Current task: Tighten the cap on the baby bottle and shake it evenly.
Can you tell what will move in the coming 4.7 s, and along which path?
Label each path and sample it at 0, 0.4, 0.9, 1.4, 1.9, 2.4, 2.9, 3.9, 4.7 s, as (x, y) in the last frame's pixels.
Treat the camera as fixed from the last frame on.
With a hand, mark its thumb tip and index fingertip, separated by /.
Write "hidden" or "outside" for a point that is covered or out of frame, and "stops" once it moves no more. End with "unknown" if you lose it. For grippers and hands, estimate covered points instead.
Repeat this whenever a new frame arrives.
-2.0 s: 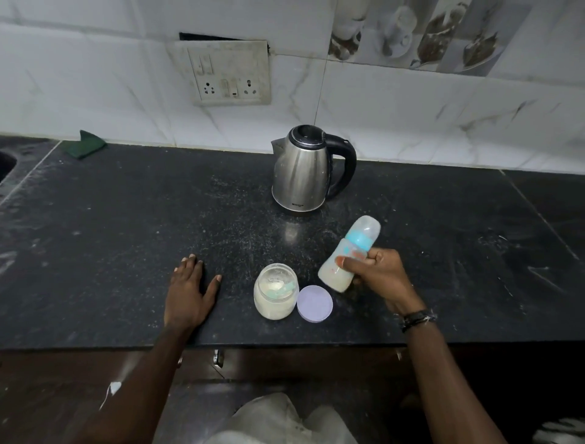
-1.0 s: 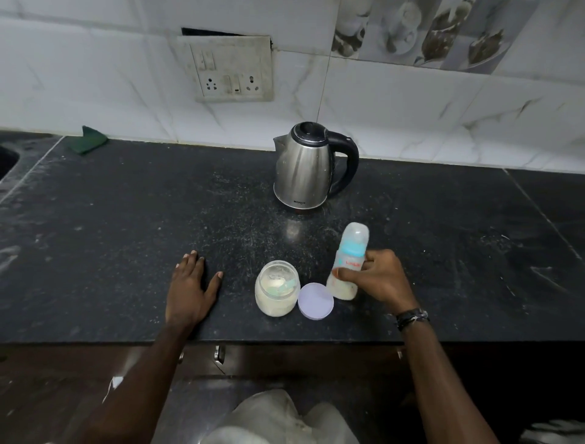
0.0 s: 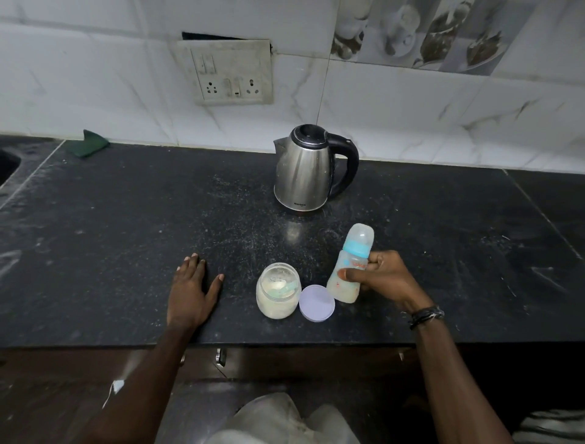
right hand: (344, 278)/(349, 266) (349, 277)/(356, 261) (350, 279)/(355, 259) (345, 279)/(347, 258) (343, 279)/(344, 262) (338, 274)/(342, 261) (337, 272)/(342, 260) (332, 277)/(339, 265) (333, 279)/(342, 270)

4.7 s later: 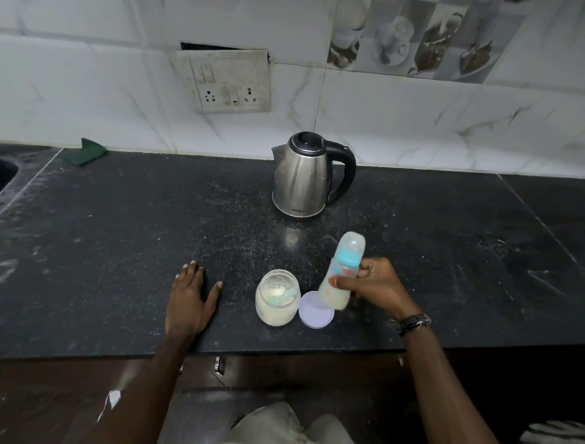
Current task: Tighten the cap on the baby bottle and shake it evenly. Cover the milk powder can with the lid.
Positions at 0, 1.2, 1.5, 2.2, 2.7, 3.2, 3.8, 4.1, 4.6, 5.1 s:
baby bottle with blue collar: (343, 271) (354, 266) (353, 274) (327, 214) (317, 217) stops
round lavender lid: (316, 309) (316, 309) (316, 309) (316, 309) (316, 309) (316, 309) (309, 310) (309, 309) (301, 257) (276, 288)
left hand: (218, 284)/(199, 270) (218, 284)/(199, 271) (218, 284)/(199, 271) (219, 283)/(201, 271) (219, 280)/(200, 268) (216, 276)/(202, 268) (305, 312)/(269, 263) (305, 321)/(261, 267) (302, 316)/(261, 267) (290, 306)/(259, 272)
right hand: (333, 285)/(341, 276) (344, 281)/(350, 264) (346, 292)/(351, 274) (313, 227)/(329, 216) (304, 231)/(323, 219) (320, 255)/(332, 253) (304, 333)/(304, 295) (305, 325)/(302, 286) (293, 272)/(310, 255) (279, 310)/(260, 263)

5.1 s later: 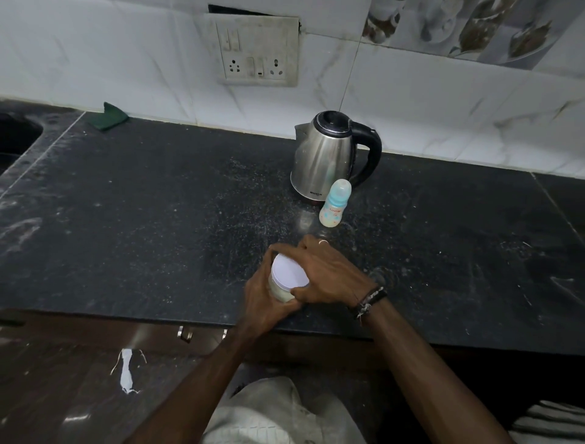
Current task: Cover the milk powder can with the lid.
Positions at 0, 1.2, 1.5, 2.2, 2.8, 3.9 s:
clear jar of milk powder: (285, 282) (284, 280) (286, 280) (285, 281) (290, 280) (298, 210)
round lavender lid: (290, 270) (289, 268) (289, 268) (289, 267) (292, 269) (301, 195)
left hand: (300, 289)/(272, 252) (314, 301)/(270, 249) (314, 298)/(269, 245) (313, 300)/(272, 251) (309, 302)/(272, 257) (307, 230)/(281, 198)
right hand: (291, 291)/(275, 243) (273, 275)/(288, 256) (270, 257)/(303, 260) (272, 280)/(300, 269) (311, 243)/(320, 262) (313, 281)/(320, 277)

